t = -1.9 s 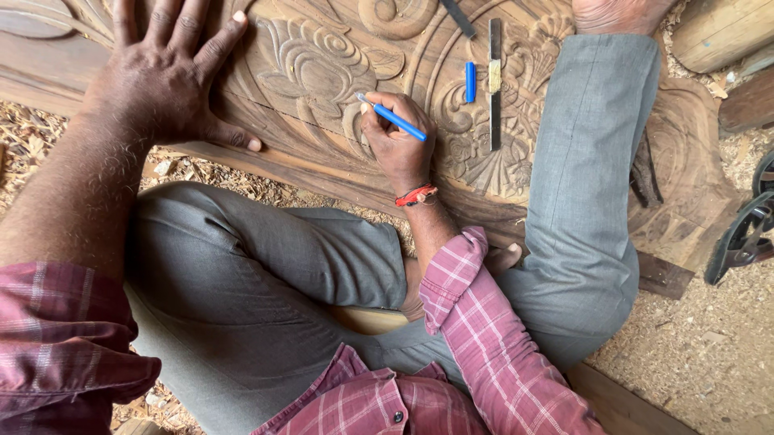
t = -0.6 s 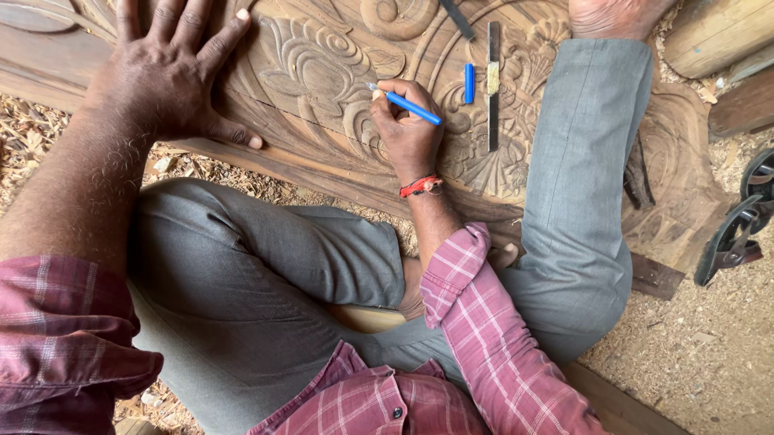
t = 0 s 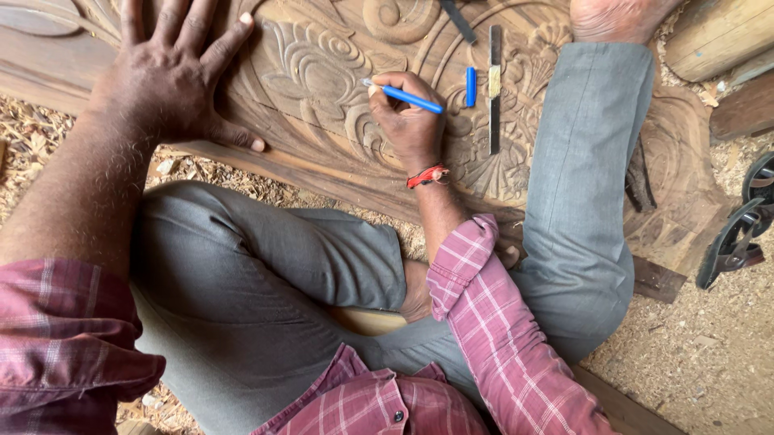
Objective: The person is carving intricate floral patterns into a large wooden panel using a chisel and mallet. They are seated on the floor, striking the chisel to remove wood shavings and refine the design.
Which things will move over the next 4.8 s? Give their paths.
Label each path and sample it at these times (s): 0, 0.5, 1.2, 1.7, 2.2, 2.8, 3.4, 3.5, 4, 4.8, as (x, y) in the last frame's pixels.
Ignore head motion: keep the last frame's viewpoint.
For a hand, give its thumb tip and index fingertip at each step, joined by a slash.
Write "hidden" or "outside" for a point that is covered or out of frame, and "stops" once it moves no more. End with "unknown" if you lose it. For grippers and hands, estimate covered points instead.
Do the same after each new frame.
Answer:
blue pen: (405, 97) (411, 93) (421, 94) (423, 100) (437, 101) (411, 85) (419, 86) (424, 87) (428, 89) (439, 93)
right hand: (376, 90)/(379, 81) (381, 88)/(383, 76) (394, 87)/(398, 74) (395, 91)/(397, 83) (409, 85)/(416, 76) (385, 74)/(391, 60) (394, 72)/(400, 59) (396, 70)/(402, 58) (401, 75)/(409, 63) (412, 78)/(418, 66)

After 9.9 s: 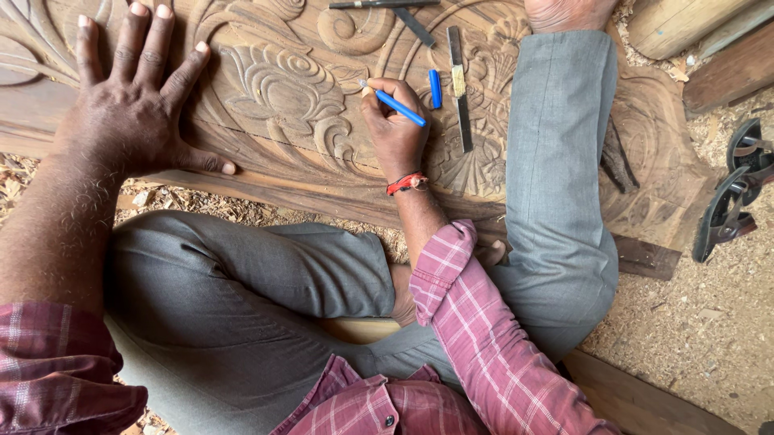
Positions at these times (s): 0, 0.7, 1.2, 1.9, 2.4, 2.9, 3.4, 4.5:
blue pen: (394, 104) (361, 90) (345, 79) (352, 77) (344, 74) (346, 72) (334, 71) (338, 62)
right hand: (369, 94)/(372, 86) (333, 82)/(333, 70) (316, 77)/(316, 67) (322, 76)/(322, 72) (313, 75)/(314, 65) (316, 71)/(318, 65) (301, 70)/(303, 60) (307, 65)/(309, 58)

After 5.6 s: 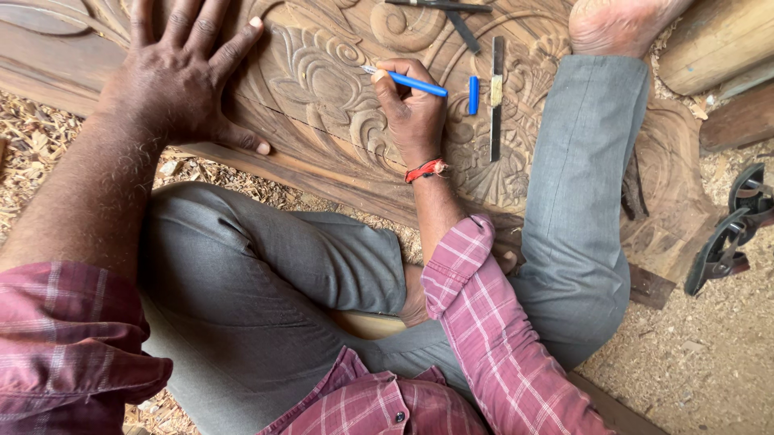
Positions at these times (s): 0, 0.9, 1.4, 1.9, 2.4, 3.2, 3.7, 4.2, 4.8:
blue pen: (408, 81) (409, 96) (420, 104) (418, 102) (415, 109) (411, 104) (375, 76) (374, 71) (404, 81)
right hand: (377, 75)/(381, 69) (382, 87)/(387, 80) (391, 96)/(395, 90) (390, 92)/(394, 86) (386, 102)/(390, 96) (385, 98)/(388, 90) (345, 73)/(346, 66) (346, 69)/(346, 61) (374, 83)/(375, 80)

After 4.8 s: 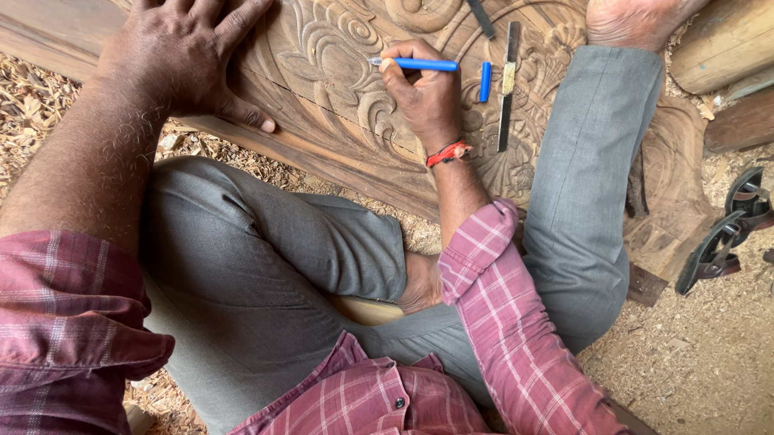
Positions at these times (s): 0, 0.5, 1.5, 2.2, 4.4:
blue pen: (415, 63) (409, 96) (363, 74) (368, 63) (391, 115)
right hand: (385, 63)/(386, 60) (383, 88)/(386, 79) (335, 66)/(336, 58) (338, 61)/(338, 52) (367, 101)/(361, 89)

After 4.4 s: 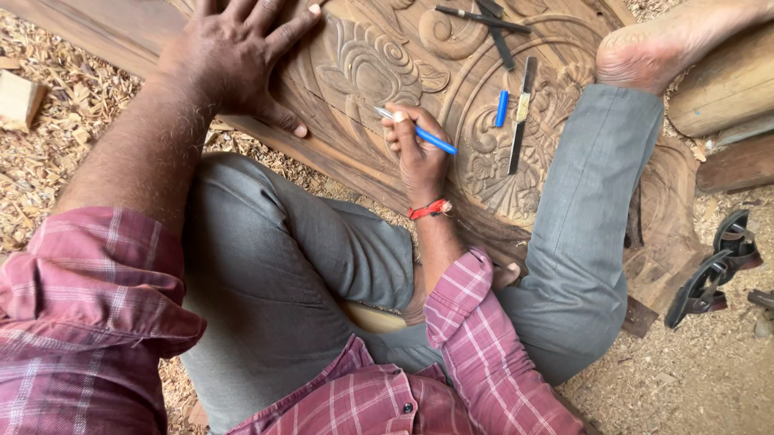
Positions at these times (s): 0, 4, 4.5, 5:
blue pen: (418, 132) (454, 148) (499, 163) (494, 132)
left hand: (298, 143)/(317, 9) (301, 133)/(311, 6) (380, 145)/(369, 38) (439, 227)/(406, 147)
right hand: (397, 116)/(392, 105) (431, 146)/(430, 137) (483, 150)/(484, 142) (479, 120)/(479, 108)

